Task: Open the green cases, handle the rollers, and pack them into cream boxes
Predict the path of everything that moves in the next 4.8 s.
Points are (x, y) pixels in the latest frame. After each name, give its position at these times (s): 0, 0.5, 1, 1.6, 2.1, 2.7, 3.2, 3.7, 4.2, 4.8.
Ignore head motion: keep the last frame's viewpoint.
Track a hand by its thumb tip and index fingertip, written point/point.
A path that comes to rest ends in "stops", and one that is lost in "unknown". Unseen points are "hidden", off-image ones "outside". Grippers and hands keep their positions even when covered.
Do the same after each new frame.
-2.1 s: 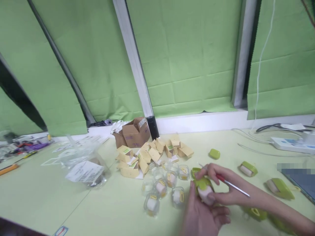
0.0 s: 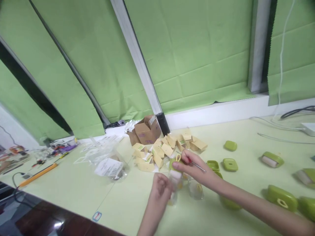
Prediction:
red-handled screwdriver: (196, 165) (191, 157) (193, 168) (196, 169) (198, 158) (256, 165) (258, 175) (225, 201) (251, 198) (258, 198)
green plastic case: (176, 164) (179, 158) (175, 169) (179, 173) (181, 159) (223, 151) stops
green plastic case: (282, 198) (282, 198) (282, 198) (282, 198) (282, 198) (282, 198) (241, 188) (196, 180) (199, 173) (198, 167)
small pale roller: (175, 176) (162, 175) hidden hidden hidden hidden (165, 176) stops
small pale roller: hidden hidden hidden hidden hidden hidden (240, 196) (202, 180) hidden hidden
left hand: (176, 185)/(165, 176) (168, 178)/(163, 173) (177, 169)/(180, 168) (180, 171)/(183, 171) (172, 171)/(171, 172) (181, 180)/(181, 172) (226, 183)/(237, 179) (192, 182)/(206, 178) (204, 176)/(204, 175) (201, 166)/(196, 159)
right hand: (175, 168)/(188, 170) (180, 156)/(190, 162) (179, 164)/(186, 168) (179, 164)/(190, 167) (185, 160)/(194, 159) (258, 190)/(265, 183) (245, 180)/(255, 181) (241, 223)/(244, 232) (234, 192)/(238, 203) (247, 199)/(249, 211)

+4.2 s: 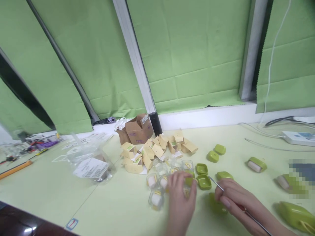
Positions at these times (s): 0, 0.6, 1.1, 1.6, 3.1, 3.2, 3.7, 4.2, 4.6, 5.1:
red-handled screwdriver: (239, 206) (246, 207) (220, 217) (217, 212) (213, 162) (213, 165) (217, 173) (218, 179) (224, 156) (240, 159)
green plastic case: (188, 178) (188, 172) (200, 197) (199, 199) (192, 159) (191, 159) (190, 176) (194, 182) (204, 151) (237, 188)
small pale roller: hidden hidden (205, 209) (207, 211) (163, 169) stops
left hand: (193, 181)/(193, 180) (190, 171)/(186, 163) (196, 195)/(199, 184) (202, 202)/(203, 194) (167, 170)/(164, 163) (174, 169)/(173, 167) (190, 178)/(190, 171) (198, 184)/(196, 180) (183, 164)/(183, 166) (161, 168)/(165, 164)
right hand: (222, 200)/(225, 212) (235, 208)/(236, 221) (223, 227)/outside (223, 225)/outside (196, 156)/(207, 164) (195, 159)/(205, 167) (197, 169)/(205, 174) (196, 171)/(211, 180) (204, 157)/(216, 160) (239, 189)/(240, 188)

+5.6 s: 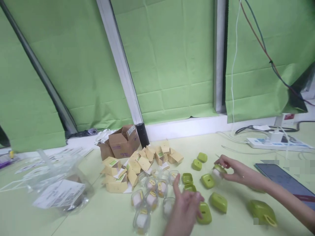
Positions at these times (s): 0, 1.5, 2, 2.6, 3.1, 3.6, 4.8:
red-handled screwdriver: (227, 166) hidden hidden (228, 198) (225, 186) (223, 191) (229, 172)
green plastic case: (220, 169) (185, 206) (191, 197) (199, 187) (203, 177) (202, 197) (225, 180)
small pale roller: (216, 174) (191, 220) (189, 206) (187, 194) (174, 183) (165, 176) (165, 176)
left hand: (195, 189)/(178, 175) (183, 203)/(184, 196) unknown

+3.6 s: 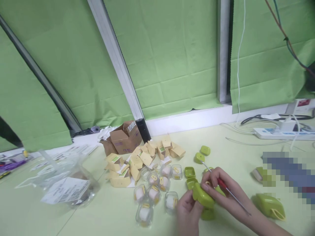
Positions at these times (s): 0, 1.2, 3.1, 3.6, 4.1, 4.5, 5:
red-handled screwdriver: (226, 189) (234, 166) hidden (221, 191) (223, 193) (224, 194) (224, 196)
green plastic case: (203, 195) (228, 174) (230, 172) stops
green plastic case: (265, 176) hidden (193, 209) (197, 189) (206, 170) (198, 196) (200, 198)
small pale roller: (257, 174) hidden (201, 225) (192, 211) (159, 166) stops
left hand: (205, 197)/(206, 193) (161, 169)/(164, 166) (193, 224)/(194, 206) (200, 219)/(180, 189) (166, 169)/(166, 166) (197, 193)/(200, 191) (204, 200)/(205, 195)
right hand: (205, 184)/(218, 190) (234, 175)/(236, 174) unknown

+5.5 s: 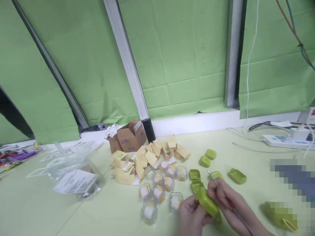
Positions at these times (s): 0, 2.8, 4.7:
red-handled screwdriver: (230, 205) (227, 199) (234, 205)
green plastic case: (207, 201) (247, 172) (247, 172)
green plastic case: (281, 216) (195, 203) (209, 207)
small pale roller: hidden (205, 216) (151, 172)
left hand: (210, 201)/(210, 203) (215, 223)/(196, 185) unknown
right hand: (211, 192)/(225, 209) (235, 211)/(240, 227) (213, 194)/(227, 209)

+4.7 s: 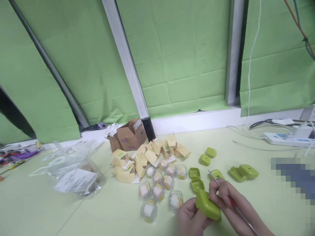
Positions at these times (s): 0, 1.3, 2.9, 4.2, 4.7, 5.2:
red-handled screwdriver: (233, 205) (312, 207) (263, 160) stops
green plastic case: (226, 198) (226, 198) (226, 198) (229, 194) (194, 167) (192, 169)
green plastic case: (208, 205) (280, 186) (257, 165) stops
small pale roller: (149, 210) (149, 210) (177, 221) (245, 199) (221, 169) (218, 169)
clear plastic container: (149, 211) (149, 211) (180, 224) hidden (189, 221) (189, 221)
right hand: (212, 193)/(226, 207) (278, 191)/(292, 196) (208, 220)/(201, 201) (230, 199)/(227, 189) (212, 161)/(209, 162) (220, 169)/(212, 169)

